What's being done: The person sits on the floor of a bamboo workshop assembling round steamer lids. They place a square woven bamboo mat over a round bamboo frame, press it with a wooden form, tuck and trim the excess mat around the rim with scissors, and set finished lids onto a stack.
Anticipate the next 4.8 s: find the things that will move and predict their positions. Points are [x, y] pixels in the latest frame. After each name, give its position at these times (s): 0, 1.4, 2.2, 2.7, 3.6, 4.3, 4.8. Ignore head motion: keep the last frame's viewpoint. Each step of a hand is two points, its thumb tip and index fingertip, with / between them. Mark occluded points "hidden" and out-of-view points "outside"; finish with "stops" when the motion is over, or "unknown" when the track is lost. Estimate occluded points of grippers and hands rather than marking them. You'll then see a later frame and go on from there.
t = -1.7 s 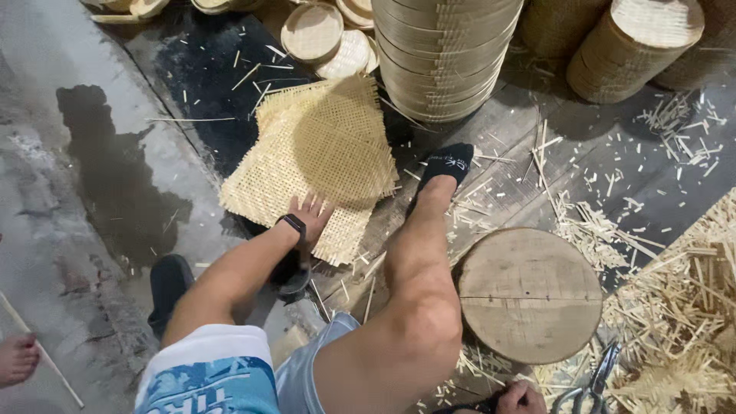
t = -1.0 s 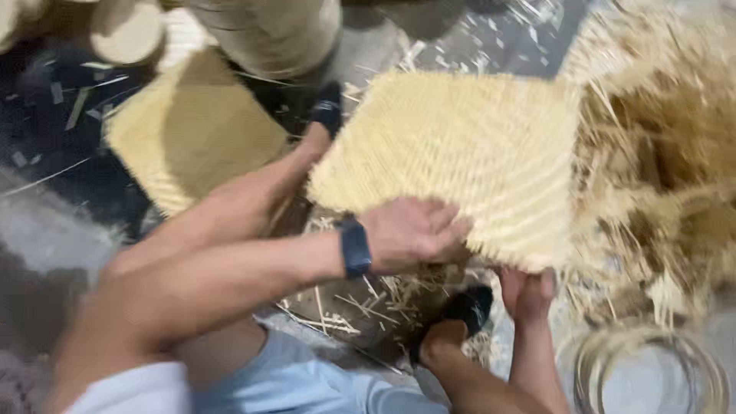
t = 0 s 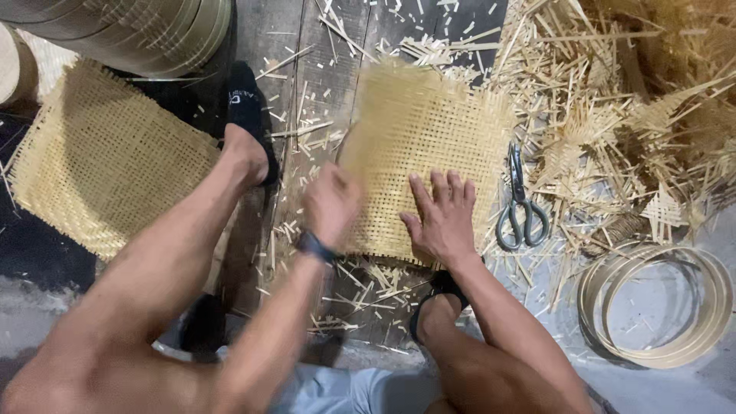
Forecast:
square woven bamboo mat: [423, 167] [410, 181] stops
thin bamboo hoop: hidden [685, 343] [494, 128] [445, 139] [410, 163] [414, 161] [412, 171]
left hand: [364, 188]/[356, 180] [403, 229]/[372, 168] [328, 80]/[364, 100] [306, 88]/[312, 115] [334, 155]/[331, 150] [345, 156]/[334, 146] [342, 161]/[334, 146]
right hand: [402, 214]/[413, 176] [634, 336]/[639, 334] [580, 301]/[583, 276] [599, 142]/[592, 104] [485, 166]/[487, 161] [484, 162]/[491, 157] [449, 191]/[483, 155]

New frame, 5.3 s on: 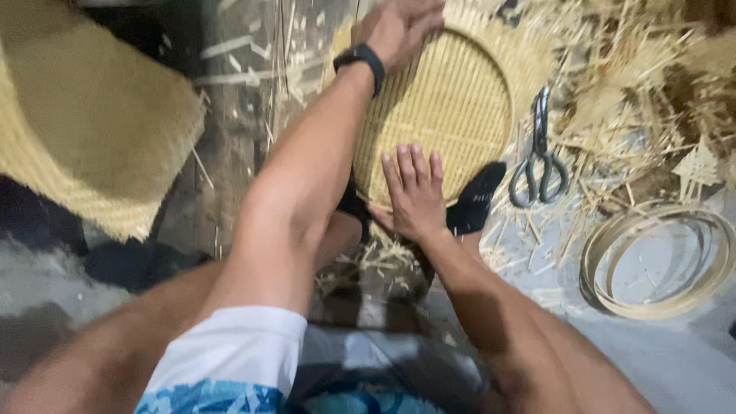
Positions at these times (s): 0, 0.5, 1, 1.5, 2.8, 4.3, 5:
square woven bamboo mat: [439, 109] [430, 123] [424, 129] [417, 127] [437, 104] [434, 154] [420, 146]
round wooden form: hidden hidden hidden hidden [426, 107] [417, 150] [408, 138]
thin bamboo hoop: [432, 117] [422, 129] [416, 132] [418, 130] [427, 99] [417, 150] [408, 138]
metal scissors: [539, 153] [539, 153] [539, 153] [539, 153] [539, 153] [520, 162] [500, 165]
left hand: [447, 10]/outside [439, 24]/[415, 52] [437, 25]/[419, 39] [343, 49]/[346, 82] [305, 61]/[331, 68] [459, 159]/[420, 106] [422, 185]/[451, 135]
right hand: [371, 203]/[387, 153] [475, 57]/[466, 77] [501, 73]/[489, 101] [371, 31]/[396, 42] [555, 114]/[519, 108] [511, 192]/[533, 177] [497, 178]/[515, 179]

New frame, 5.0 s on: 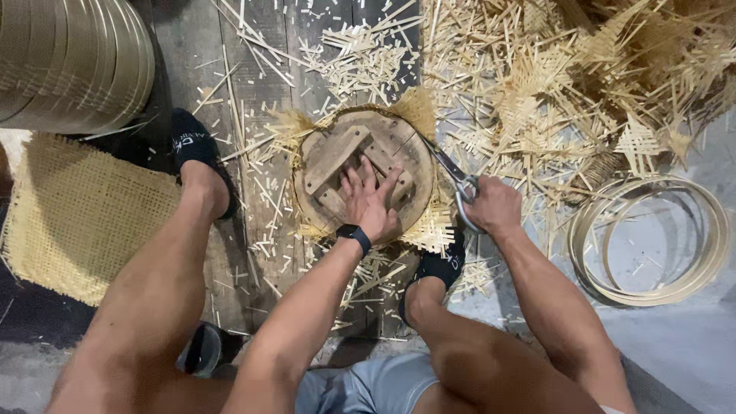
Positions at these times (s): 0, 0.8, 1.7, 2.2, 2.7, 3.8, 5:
square woven bamboo mat: [363, 178] [360, 187] [353, 187] [359, 190] [358, 189] [352, 193] [356, 184]
round wooden form: [363, 176] [360, 185] [353, 187] [362, 190] [361, 190] [354, 195] [357, 188]
thin bamboo hoop: [363, 176] [360, 185] [353, 187] [362, 190] [361, 190] [354, 195] [357, 188]
metal scissors: [460, 182] [457, 172] [443, 170] [431, 161] [440, 166] [424, 156] [421, 142]
left hand: [389, 215]/[400, 165] [355, 236]/[396, 201] [391, 163]/[325, 144] [408, 193]/[357, 144] [402, 213]/[374, 150] [405, 182]/[355, 172] [382, 243]/[378, 191]
right hand: [457, 193]/[477, 190] [445, 184]/[482, 178] [440, 181]/[470, 181] [445, 178]/[465, 158] [455, 171]/[460, 164] [443, 173]/[453, 145] [446, 149]/[455, 132]

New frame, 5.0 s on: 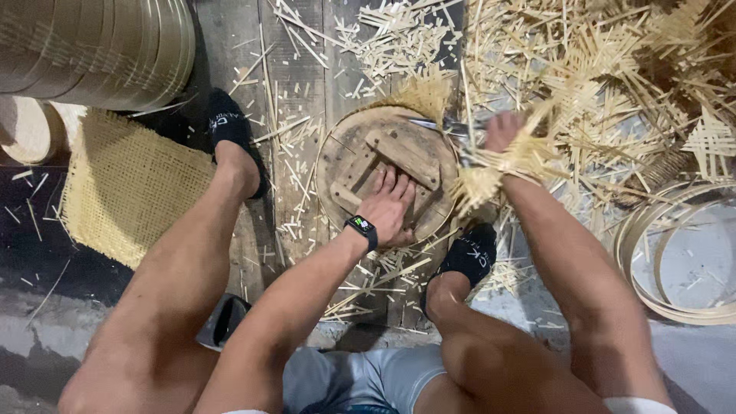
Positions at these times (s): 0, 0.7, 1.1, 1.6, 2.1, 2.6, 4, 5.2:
round wooden form: [388, 176] [388, 180] [389, 180] [386, 179] [384, 181] [383, 185] [389, 192] [403, 158]
thin bamboo hoop: [388, 176] [388, 180] [389, 180] [386, 179] [384, 181] [383, 185] [387, 190] [403, 158]
metal scissors: [460, 131] [475, 151] [475, 174] [468, 149] [479, 141] [628, 207] [550, 177] [550, 177]
woven bamboo offcut: [506, 161] [515, 186] [498, 209] [510, 192] [535, 140] [669, 76] hidden hidden
left hand: [410, 234]/[410, 180] [382, 242]/[408, 200] [392, 246]/[410, 201] [434, 195]/[388, 145] [419, 217]/[403, 154] [419, 220]/[401, 159] [438, 126]/[427, 118] [325, 130]/[324, 145]
right hand: [487, 139]/[498, 121] [495, 162]/[511, 152] [475, 196]/[501, 192] [494, 179]/[505, 171] [492, 133]/[508, 122] [585, 201]/[584, 199] [455, 186]/[457, 190] [472, 165]/[478, 161]

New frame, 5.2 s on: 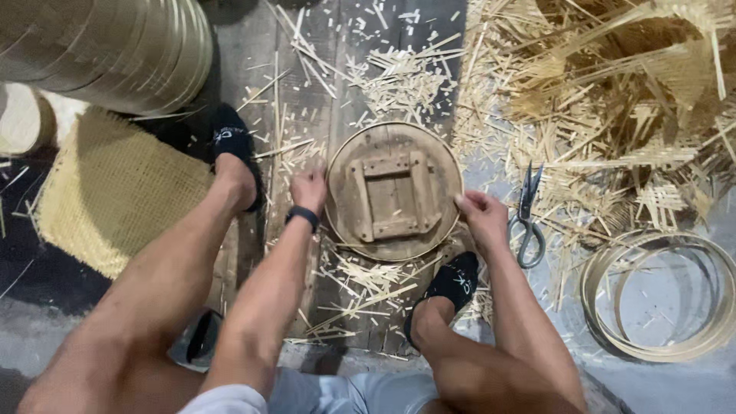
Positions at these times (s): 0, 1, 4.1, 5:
round wooden form: [393, 191] [409, 161] [379, 167] [379, 167]
thin bamboo hoop: [393, 191] [400, 150] hidden hidden
square woven bamboo mat: [121, 190] [121, 190] [121, 190] [98, 180]
left hand: [322, 157]/[320, 171] [368, 200]/[348, 180] unknown
right hand: [456, 203]/[461, 200] [436, 159]/[418, 152] [455, 229]/[458, 231] [456, 226]/[462, 230]

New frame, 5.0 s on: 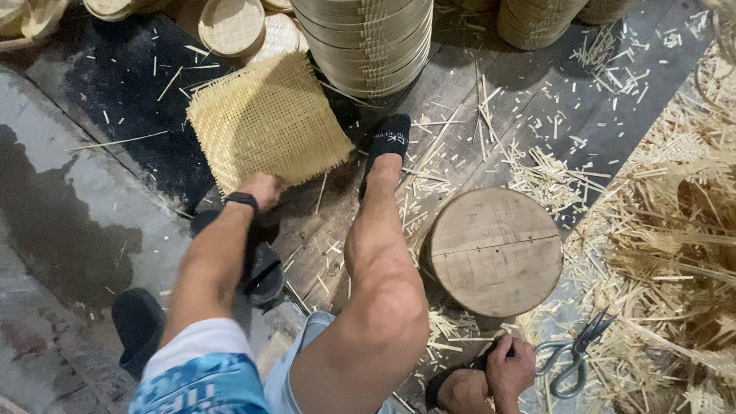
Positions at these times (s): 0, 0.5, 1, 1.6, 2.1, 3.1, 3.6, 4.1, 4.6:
square woven bamboo mat: [267, 124] [197, 64] [491, 268] [484, 264] [519, 305] [436, 244] [497, 276] stops
thin bamboo hoop: hidden hidden hidden hidden hidden outside [662, 355] [586, 288] [544, 269]
left hand: [281, 184]/[279, 183] [139, 108]/[144, 114] [445, 318]/[463, 306] [429, 233]/[423, 224] [470, 320]/[474, 320] [398, 227]/[380, 204] [507, 216]/[508, 229] [484, 197]/[487, 216] [452, 198]/[467, 205]
right hand: [506, 335]/[506, 341] [505, 332]/[506, 336] [540, 327]/[538, 328] [498, 306]/[529, 291] [468, 308]/[492, 281] outside outside outside/[706, 339] [661, 322]/[647, 315]

